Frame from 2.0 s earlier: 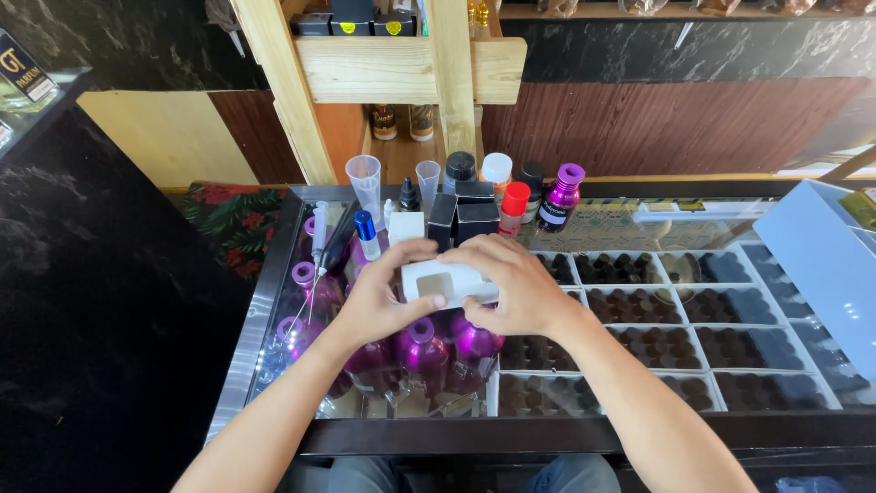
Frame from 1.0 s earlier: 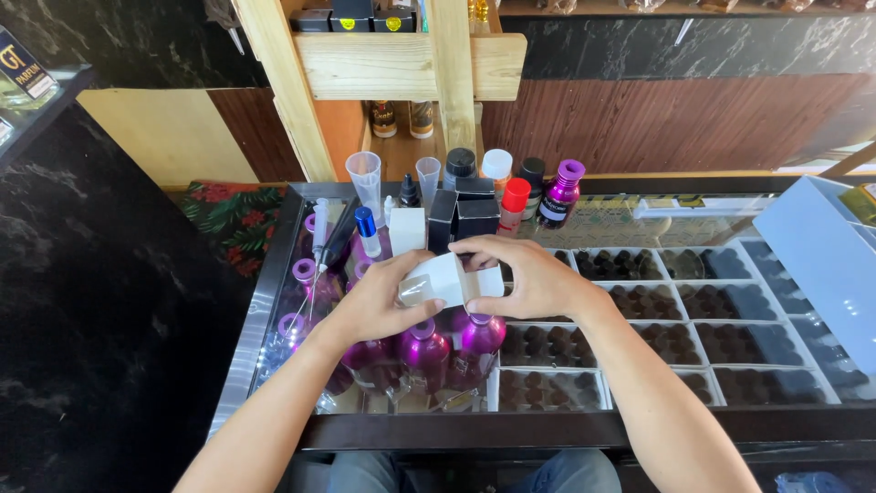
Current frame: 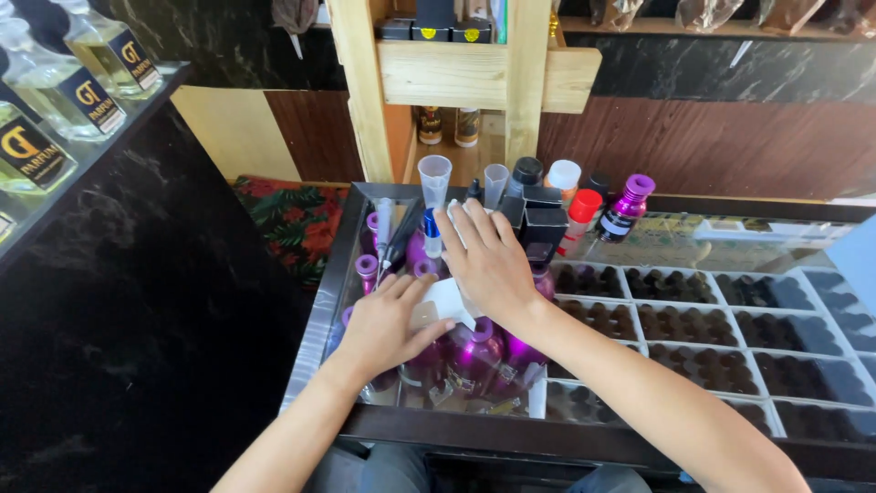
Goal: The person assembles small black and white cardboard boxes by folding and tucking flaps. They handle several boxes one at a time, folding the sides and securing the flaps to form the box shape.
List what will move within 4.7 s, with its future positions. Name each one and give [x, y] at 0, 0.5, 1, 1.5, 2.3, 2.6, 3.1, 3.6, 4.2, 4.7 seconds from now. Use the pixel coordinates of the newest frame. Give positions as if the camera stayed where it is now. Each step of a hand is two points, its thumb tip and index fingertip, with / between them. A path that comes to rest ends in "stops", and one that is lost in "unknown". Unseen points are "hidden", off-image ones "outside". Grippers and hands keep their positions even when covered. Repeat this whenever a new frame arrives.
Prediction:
white cardboard box with window: [441, 304] [441, 306] [517, 284] [535, 280] [536, 277] [532, 279] [538, 278] [537, 285] stops
small bottle with blue cap: [433, 236] [444, 261] [559, 249] [551, 259] [530, 282] [532, 275] [536, 273] hidden hidden hidden
left hand: [450, 322]/[436, 278] [449, 321]/[430, 283] [531, 313]/[495, 275] [546, 311]/[538, 262] [543, 308]/[538, 258] [542, 314]/[510, 268] [544, 299]/[527, 263] [542, 291]/[533, 276] [539, 289]/[514, 270] [536, 293]/[510, 274]
right hand: [444, 245]/[436, 212] [436, 264]/[437, 244] [580, 238]/[585, 218] [559, 255]/[567, 227] [566, 265]/[539, 239] [559, 263]/[537, 249] [556, 260]/[540, 249] [552, 276]/[544, 261] [546, 279]/[542, 273] [545, 282]/[539, 279]

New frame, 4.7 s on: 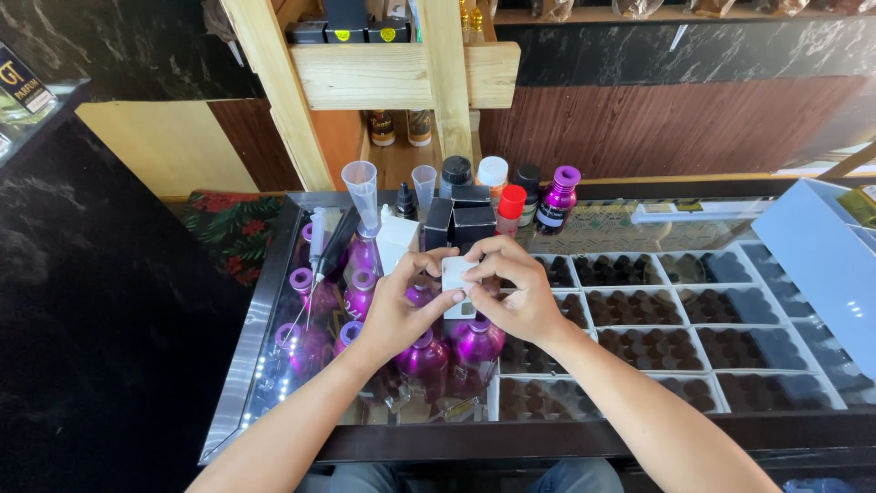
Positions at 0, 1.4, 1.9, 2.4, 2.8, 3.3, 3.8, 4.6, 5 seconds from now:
white cardboard box with window: [460, 286] [451, 285] [449, 280] [450, 278] [445, 277] [446, 282] [448, 286] [448, 287] [441, 282]
white cardboard box with window: [398, 242] [398, 242] [400, 255] [413, 278] [412, 280] stops
left hand: [463, 294]/[435, 277] [431, 274]/[432, 268] [413, 268]/[398, 233] [415, 277]/[418, 263] [413, 283]/[411, 270] [420, 296]/[409, 266] [418, 291]/[413, 275] [434, 319]/[421, 272] [436, 319]/[418, 265]
right hand: [472, 282]/[464, 280] [456, 292]/[459, 275] [451, 290]/[457, 265] [452, 284]/[456, 260] [451, 282]/[450, 263] [450, 285]/[452, 265] [449, 282]/[449, 267] [429, 321]/[444, 269] [419, 328]/[433, 272]

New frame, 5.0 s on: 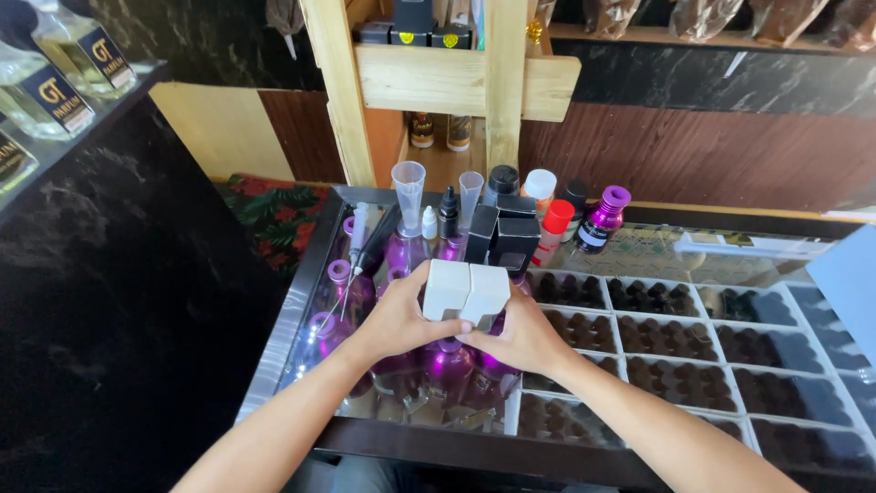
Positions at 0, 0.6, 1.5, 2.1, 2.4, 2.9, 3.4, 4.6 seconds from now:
white cardboard box with window: [486, 296] [489, 284] [483, 267] [440, 247] [427, 212] stops
white cardboard box with window: [446, 292] [448, 284] [437, 269] [399, 250] [395, 243] stops
black cardboard box: [480, 234] [480, 234] [480, 234] [480, 234] [480, 234] [470, 279] [455, 286] [428, 300]
black cardboard box: [515, 245] [515, 245] [515, 245] [515, 245] [515, 245] [515, 245] [515, 245] [448, 323]
left hand: [471, 331]/[457, 275] [469, 324]/[463, 266] [454, 305]/[433, 258] [417, 288]/[375, 248] [435, 310]/[372, 253] [434, 300]/[363, 244] [439, 295]/[446, 265] [410, 278]/[434, 270]
right hand: [453, 338]/[470, 283] [461, 334]/[476, 283] [469, 319]/[494, 277] [432, 309]/[461, 260] [475, 283]/[496, 228] [461, 291]/[472, 269] [512, 242]/[507, 213] [436, 265]/[441, 247]

